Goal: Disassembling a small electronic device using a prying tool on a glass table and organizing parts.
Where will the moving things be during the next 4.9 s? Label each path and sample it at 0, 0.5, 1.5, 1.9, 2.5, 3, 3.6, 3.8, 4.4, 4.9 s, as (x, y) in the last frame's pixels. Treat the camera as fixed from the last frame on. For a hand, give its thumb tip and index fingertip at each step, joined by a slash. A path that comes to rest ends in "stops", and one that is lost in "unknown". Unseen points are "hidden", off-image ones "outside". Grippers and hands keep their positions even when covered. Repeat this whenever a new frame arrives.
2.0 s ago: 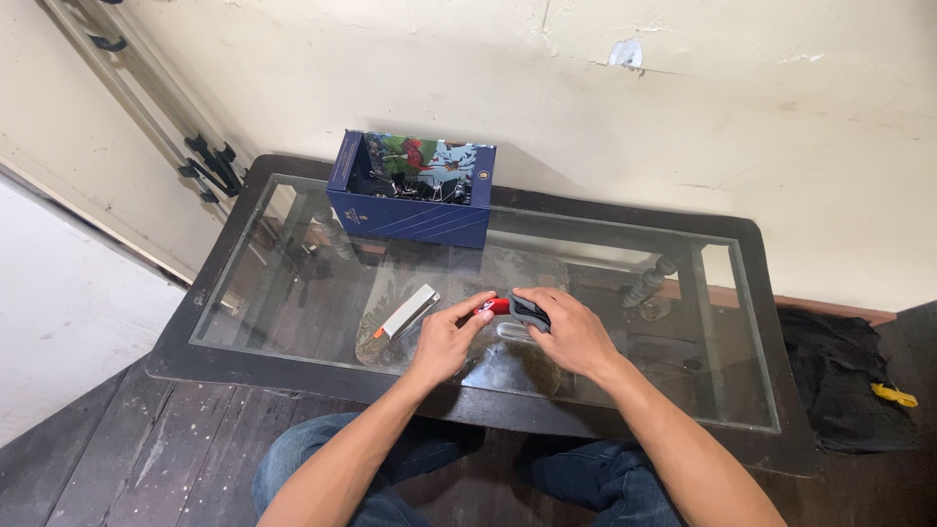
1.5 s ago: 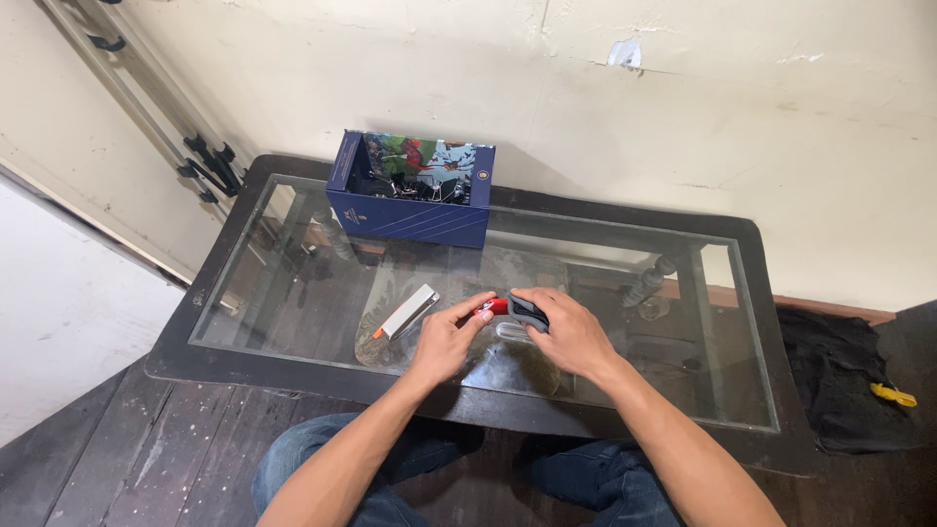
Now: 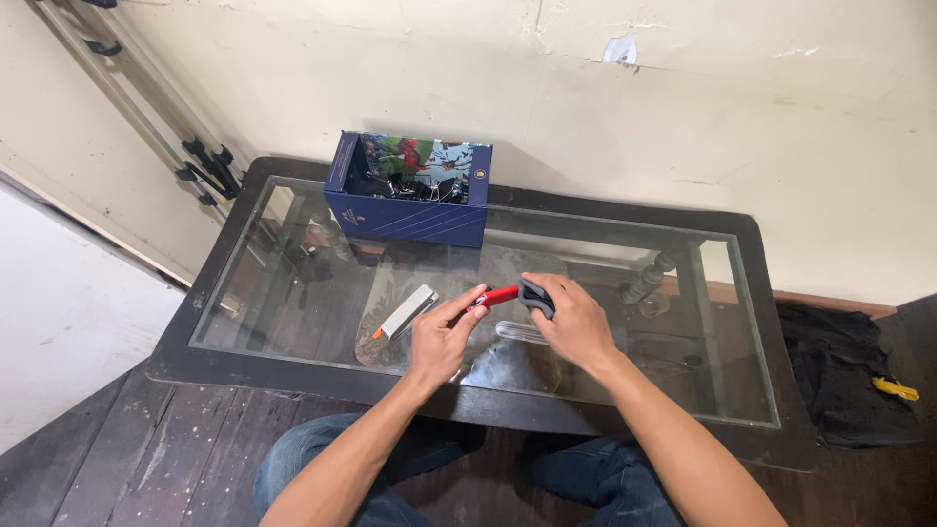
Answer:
red utility knife: (496, 296) (493, 298) (477, 295) (489, 301) (489, 306) (472, 320) (489, 350) (487, 349) (496, 364) (497, 333)
gray folded cloth: (536, 299) (542, 307) (547, 315) (557, 308) (553, 314) (523, 321) (525, 312) (527, 313) (542, 307) (527, 314)
left hand: (483, 311)/(483, 288) (467, 298)/(473, 281) (471, 299)/(462, 283) (485, 314)/(470, 286) (493, 322)/(479, 289) (473, 297)/(466, 305) (502, 320)/(498, 323) (501, 320)/(494, 323) (508, 344)/(510, 329) (489, 326)/(492, 304)
right hand: (536, 312)/(527, 280) (529, 319)/(522, 283) (525, 318)/(528, 278) (536, 295)/(541, 272) (530, 302)/(535, 277) (504, 329)/(504, 293) (510, 314)/(518, 287) (511, 321)/(515, 293) (534, 310)/(540, 278) (519, 324)/(518, 293)

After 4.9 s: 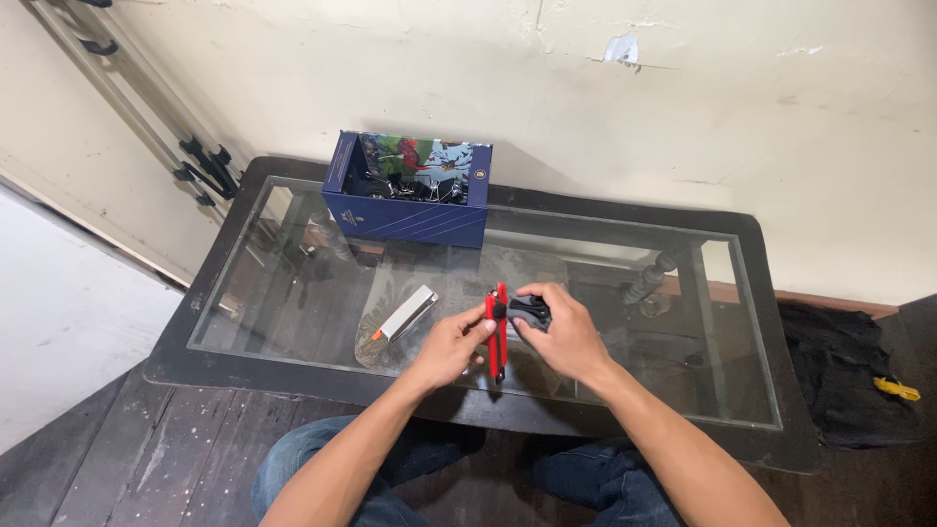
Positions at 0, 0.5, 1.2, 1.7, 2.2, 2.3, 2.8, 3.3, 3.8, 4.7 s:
red utility knife: (498, 334) (490, 313) (483, 300) (493, 324) (447, 215) (433, 178) (405, 187) (377, 197) stops
gray folded cloth: (529, 315) (522, 319) (526, 327) (545, 301) (581, 281) (582, 278) (584, 278) (570, 286) (565, 288) (563, 291)
white stapler: (408, 312) (408, 312) (408, 312) (408, 312) (408, 312) (408, 312) (408, 312) (434, 309) (448, 323) (448, 323)
slim orange tool: (378, 335) (378, 335) (378, 335) (378, 335) (378, 335) (378, 335) (378, 335) (393, 323) (405, 312) (417, 299)
left hand: (490, 327)/(493, 304) (498, 326)/(488, 292) (492, 311)/(478, 274) (498, 317)/(495, 295) (447, 226)/(454, 212) (419, 187)/(426, 179) (405, 192)/(413, 185) (429, 321)/(427, 301) (393, 317)/(391, 312) (400, 306)/(406, 305)
right hand: (520, 324)/(519, 293) (512, 329)/(509, 303) (518, 332)/(516, 318) (533, 302)/(536, 282) (569, 280)/(577, 260) (571, 278)/(578, 260) (573, 281)/(578, 262) (561, 291)/(563, 270) (557, 302)/(559, 268) (554, 304)/(555, 271)

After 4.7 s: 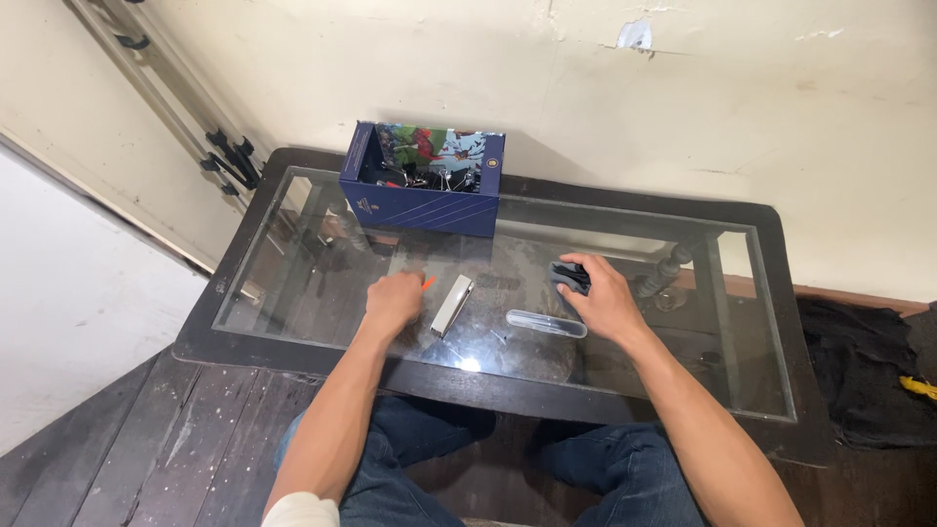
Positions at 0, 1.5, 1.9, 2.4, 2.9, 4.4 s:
gray folded cloth: (571, 278) (533, 295) (526, 298) (526, 296) (547, 284) (536, 317)
slim orange tool: (427, 285) (505, 297) (507, 295) (511, 293) (515, 291) hidden
left hand: (411, 293)/(417, 292) (501, 302)/(497, 291) (502, 304)/(498, 292) (503, 305)/(500, 291) (502, 306)/(496, 297) (514, 321)/(509, 324)
right hand: (562, 291)/(563, 259) (528, 297)/(525, 270) (518, 305)/(517, 277) (520, 306)/(519, 280) (541, 288)/(542, 262) (524, 306)/(521, 285)

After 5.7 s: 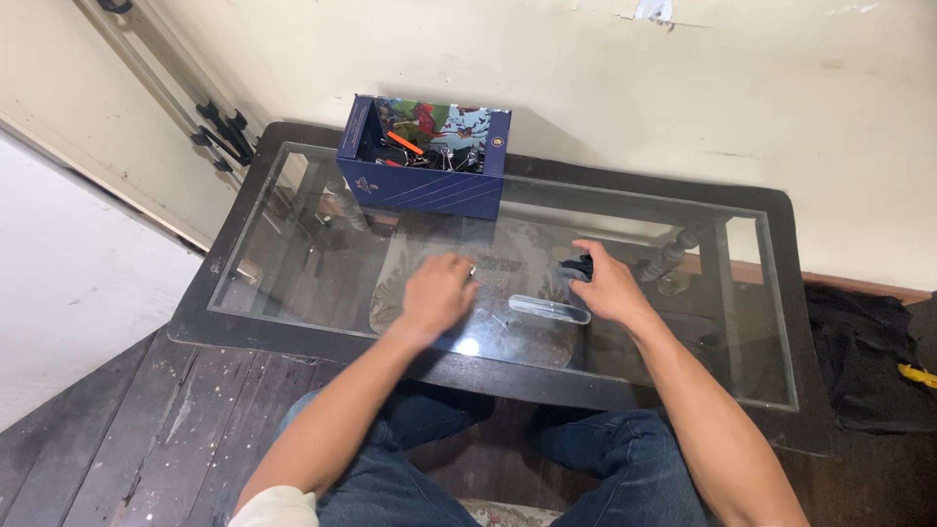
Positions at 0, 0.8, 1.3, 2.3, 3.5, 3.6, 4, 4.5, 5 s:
gray folded cloth: (577, 271) (582, 257) (530, 231) (512, 267) (563, 259) (541, 268) (533, 274) (527, 274) (568, 260)
clear plastic blade case: (549, 309) (513, 276) (468, 247) (490, 274) (520, 269) (513, 274) (502, 278) (502, 280) (519, 270)
left hand: (477, 288)/(472, 267) (502, 291)/(496, 275) (448, 250)/(444, 227) (482, 283)/(486, 256) (489, 291)/(497, 266) (488, 291)/(498, 266) (488, 289)/(488, 264) stops
right hand: (571, 288)/(575, 244) (579, 255)/(583, 225) (524, 229)/(531, 194) (505, 267)/(505, 239) (555, 256)/(564, 230) (531, 269)/(534, 244) (527, 275)/(528, 246) (521, 279)/(522, 251) (562, 259)/(568, 234)

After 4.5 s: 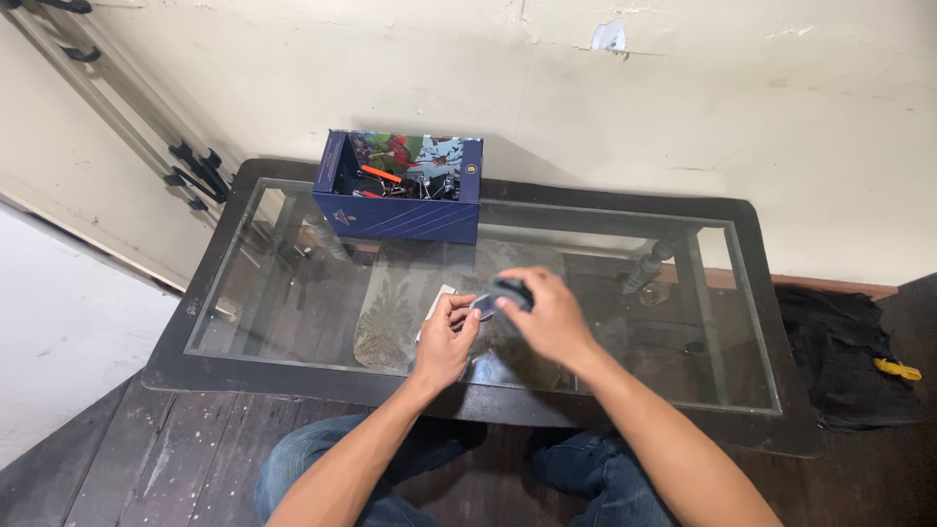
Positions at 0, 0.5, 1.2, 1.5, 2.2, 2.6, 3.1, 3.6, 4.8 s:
gray folded cloth: (509, 299) (548, 281) (548, 286) (533, 320) (526, 332) (547, 314) (548, 316) (547, 321) (555, 314)
clear plastic blade case: (485, 306) (501, 295) (504, 301) (502, 323) (499, 331) (515, 319) (513, 320) (516, 323) (521, 319)
left hand: (475, 312)/(475, 299) (473, 311)/(472, 298) (479, 315)/(480, 299) (492, 331)/(494, 313) (495, 329)/(500, 315) (512, 324)/(515, 309) (501, 325)/(507, 311) (519, 326)/(522, 314) (510, 323)/(512, 311)
right hand: (504, 304)/(503, 276) (543, 281)/(546, 256) (541, 289)/(544, 261) (526, 324)/(524, 294) (534, 340)/(532, 287) (551, 319)/(550, 280) (561, 314)/(549, 280) (538, 317)/(551, 284) (541, 311)/(557, 283)

